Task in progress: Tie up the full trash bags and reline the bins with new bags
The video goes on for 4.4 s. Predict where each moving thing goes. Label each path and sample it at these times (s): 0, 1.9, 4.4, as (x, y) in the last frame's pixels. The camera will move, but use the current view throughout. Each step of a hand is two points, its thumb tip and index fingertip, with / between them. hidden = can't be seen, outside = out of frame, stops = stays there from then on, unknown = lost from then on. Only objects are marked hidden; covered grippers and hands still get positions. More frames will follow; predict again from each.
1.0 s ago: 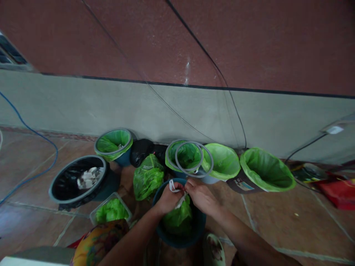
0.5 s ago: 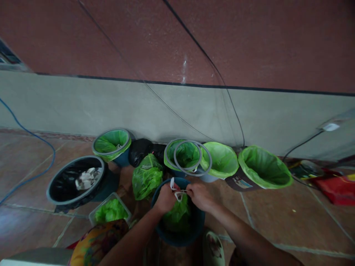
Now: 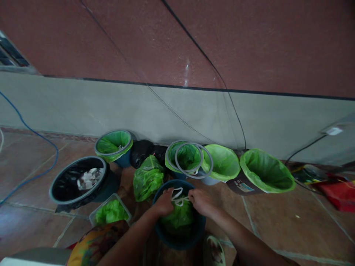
filled green trash bag with white ties: (177, 214) (121, 171) (117, 182)
left hand: (171, 206)/(174, 190) (125, 186)/(122, 171) (122, 186)/(125, 172)
right hand: (192, 199)/(189, 203) (140, 184)/(143, 173) (124, 165)/(127, 161)

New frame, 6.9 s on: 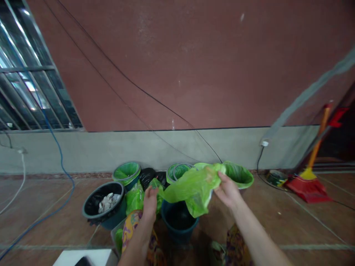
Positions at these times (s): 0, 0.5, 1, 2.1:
empty green bin liner: (193, 186) (191, 180) (185, 191) (198, 213)
left hand: (159, 189)/(156, 186) (173, 195)/(172, 183) (139, 199)/(140, 190) (162, 197)/(167, 189)
right hand: (215, 172)/(213, 169) (170, 188)/(172, 174) (208, 187)/(210, 186) (201, 192)/(195, 194)

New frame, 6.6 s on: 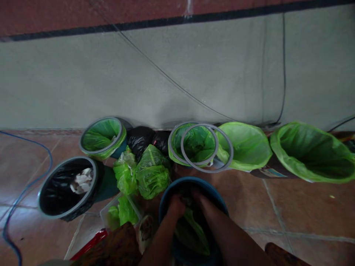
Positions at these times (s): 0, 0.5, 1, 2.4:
empty green bin liner: (192, 228) (189, 223) (192, 214) (197, 221)
left hand: (186, 200)/(186, 198) (175, 198)/(181, 198) unknown
right hand: (198, 203)/(192, 196) (202, 217)/(199, 206) (243, 239)/(236, 233) (217, 186)/(214, 180)

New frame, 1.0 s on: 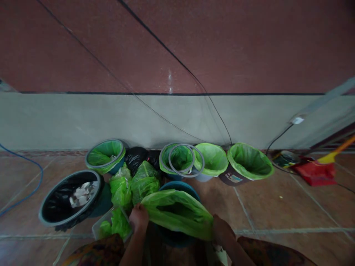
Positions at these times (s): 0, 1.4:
right hand: (213, 223)/(209, 223) (195, 188)/(193, 185)

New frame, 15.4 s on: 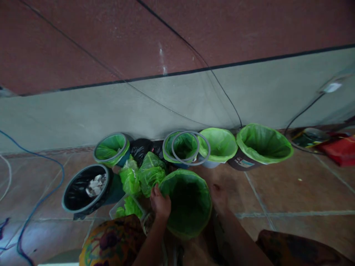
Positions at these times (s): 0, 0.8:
left hand: (165, 194)/(158, 184) (172, 179)/(172, 171)

